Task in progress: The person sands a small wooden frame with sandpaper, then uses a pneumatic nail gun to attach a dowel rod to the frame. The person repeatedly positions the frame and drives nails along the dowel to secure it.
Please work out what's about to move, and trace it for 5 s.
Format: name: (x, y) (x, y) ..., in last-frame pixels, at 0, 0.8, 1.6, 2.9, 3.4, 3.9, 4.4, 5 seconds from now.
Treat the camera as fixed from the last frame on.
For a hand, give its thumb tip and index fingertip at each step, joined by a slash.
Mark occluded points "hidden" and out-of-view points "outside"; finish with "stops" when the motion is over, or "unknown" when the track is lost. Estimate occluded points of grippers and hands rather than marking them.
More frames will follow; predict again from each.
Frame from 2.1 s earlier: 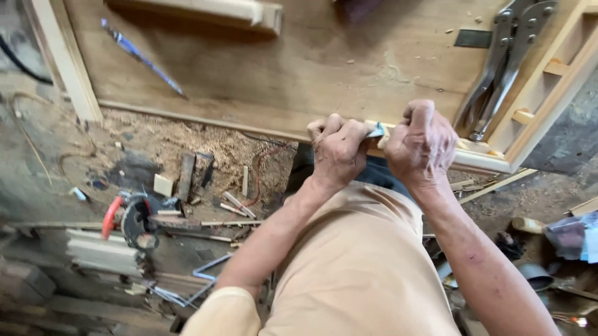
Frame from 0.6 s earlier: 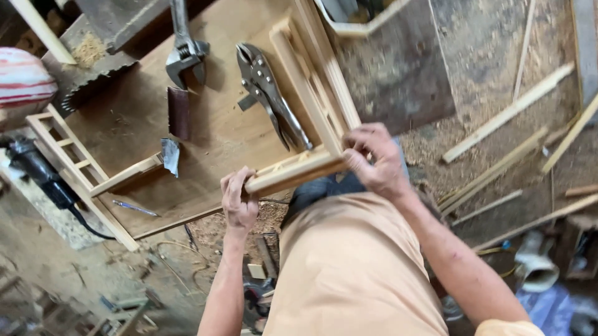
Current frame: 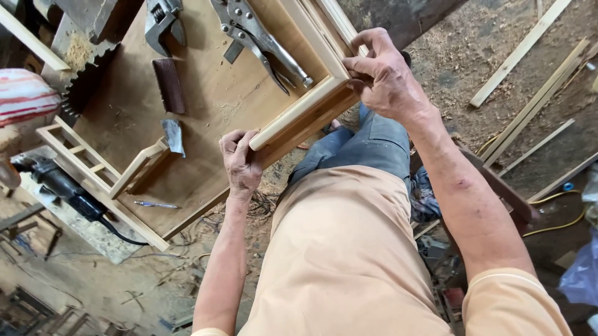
left hand: (261, 145)/(257, 132) (268, 149)/(253, 130) (270, 150)/(258, 137) (271, 151)/(264, 135) (269, 152)/(264, 135) (276, 152)/(269, 138) (278, 151)/(269, 139) (270, 166)/(258, 143)
right hand: (351, 80)/(339, 61) (378, 75)/(380, 48) (356, 92)/(364, 61) (358, 85)/(356, 64) (364, 84)/(365, 71) (360, 86)/(365, 73) (359, 88)/(366, 73) (378, 136)/(393, 116)

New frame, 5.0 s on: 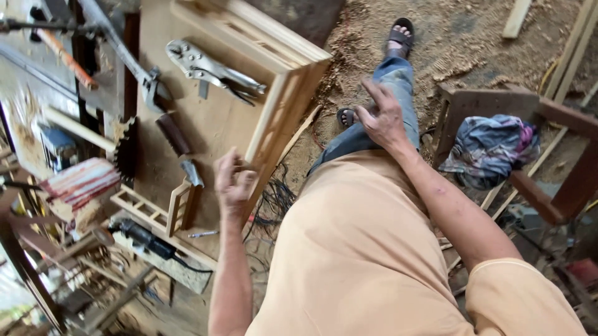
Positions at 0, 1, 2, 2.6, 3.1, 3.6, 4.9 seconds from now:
L-shaped wooden rail frame: (285, 63) (278, 50) (276, 39) (284, 36) (236, 33) (235, 45) (274, 54)
left hand: (255, 168)/(238, 151) (269, 130)/(268, 114) (259, 142)/(240, 139) (280, 169)/(263, 166) (252, 156)/(241, 148) (242, 160)/(236, 154) (245, 152)/(237, 149)
right hand: (358, 106)/(364, 82) (283, 27)/(282, 15) (250, 9)/outside (245, 11)/outside (278, 98)/(247, 96) (280, 99)/(265, 91) (235, 46)/(260, 30)

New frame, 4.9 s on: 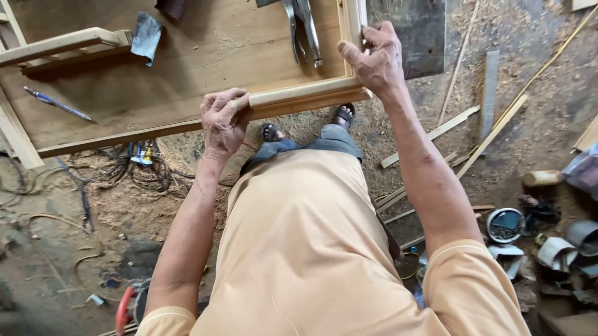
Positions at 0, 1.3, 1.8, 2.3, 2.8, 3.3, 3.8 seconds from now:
L-shaped wooden rail frame: (350, 73) (349, 68) (364, 61) (361, 44) (365, 34) (336, 35) (306, 18)
left hand: (253, 105)/(251, 96) (257, 105)/(255, 98) (249, 107)/(251, 97) (370, 58)/(356, 25) (361, 66)/(346, 34) (270, 177)/(267, 180) outside
right hand: (343, 39)/(362, 52) (345, 43)/(357, 42) (388, 49)/(386, 32) (371, 52)/(365, 36) (382, 41)/(376, 19) (340, 61)/(334, 50) (263, 53)/(260, 40)

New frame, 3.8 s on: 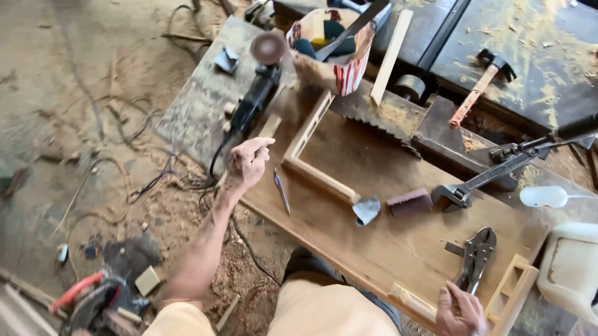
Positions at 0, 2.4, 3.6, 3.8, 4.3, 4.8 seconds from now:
L-shaped wooden rail frame: (500, 308) outside outside (500, 332) (502, 333) outside
blue pneumatic nail gun: hidden hidden (363, 320) (354, 297) (346, 282) (432, 295)
right hand: (444, 289)/(447, 280) (427, 296)/(439, 298) (435, 301)/(440, 296) (439, 303)/(442, 297) (456, 305)/(457, 298) (486, 310)/(486, 300)

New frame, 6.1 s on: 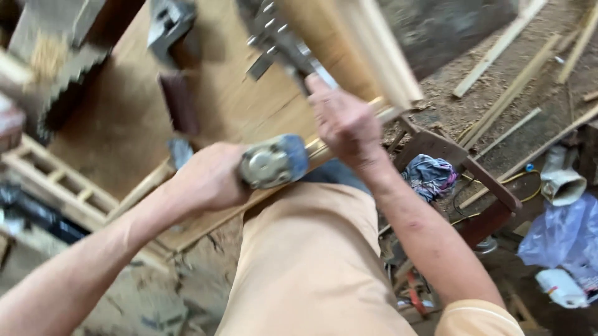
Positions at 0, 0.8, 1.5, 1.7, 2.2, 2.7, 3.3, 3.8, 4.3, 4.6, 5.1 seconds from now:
L-shaped wooden rail frame: (392, 79) (391, 95) (392, 77) (367, 71) (369, 65) (364, 65) (375, 87) (376, 77) (376, 77) (366, 78) (358, 77)
blue pneumatic nail gun: (266, 163) (251, 163) (213, 195) (219, 219) (220, 233) (229, 181) (242, 49) (248, 21) outside outside outside
metal locking pliers: (285, 47) (285, 47) (285, 47) (285, 47) (276, 23) (214, 44) stops
left hand: (250, 187)/(246, 174) (249, 186)/(244, 175) (219, 228)/(216, 216) (221, 248)/(213, 236) (219, 271)/(209, 264) (217, 226)/(211, 228) (274, 70)/(274, 74) (272, 49)/(268, 57) (230, 3)/(226, 14) outside/(250, 2) (250, 1)/(242, 12)
right hand: (312, 98)/(306, 81) (319, 105)/(304, 88) (329, 97)/(314, 81) (325, 95)/(319, 86) (277, 69)/(276, 5) (323, 20)/outside (329, 48)/(344, 4) (338, 24)/outside (343, 31)/outside (332, 32)/outside (331, 35)/outside

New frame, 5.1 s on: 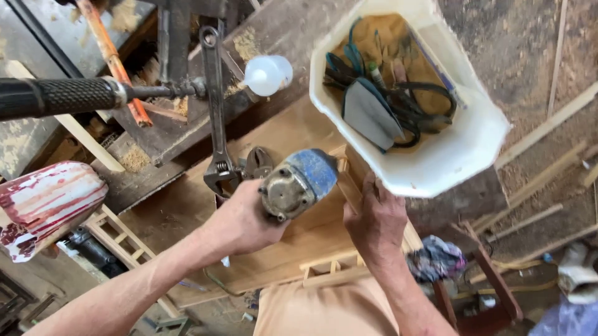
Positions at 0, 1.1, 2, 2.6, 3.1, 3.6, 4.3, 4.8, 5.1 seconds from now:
L-shaped wooden rail frame: (369, 233) (380, 254) (381, 253) (384, 254) (386, 263) (395, 261) (394, 257) (393, 266) (383, 234)
blue pneumatic nail gun: (294, 187) outside (312, 230) (309, 235) (312, 279) (336, 263) (338, 266) (296, 325) outside
left hand: (294, 216)/(287, 209) outside (309, 227)/(305, 226) (294, 225)/(297, 226) (312, 272)/(311, 263) (330, 259)/(338, 248) (326, 258)/(332, 260) (285, 323)/(294, 326) outside
right hand: (353, 197)/(366, 177) (410, 214)/(391, 202) (393, 250)/(401, 236) (391, 257)/(386, 240) (402, 264)/(405, 247) (383, 282)/(411, 254) (380, 276)/(407, 248) (386, 286)/(406, 252) (382, 233)/(401, 221)

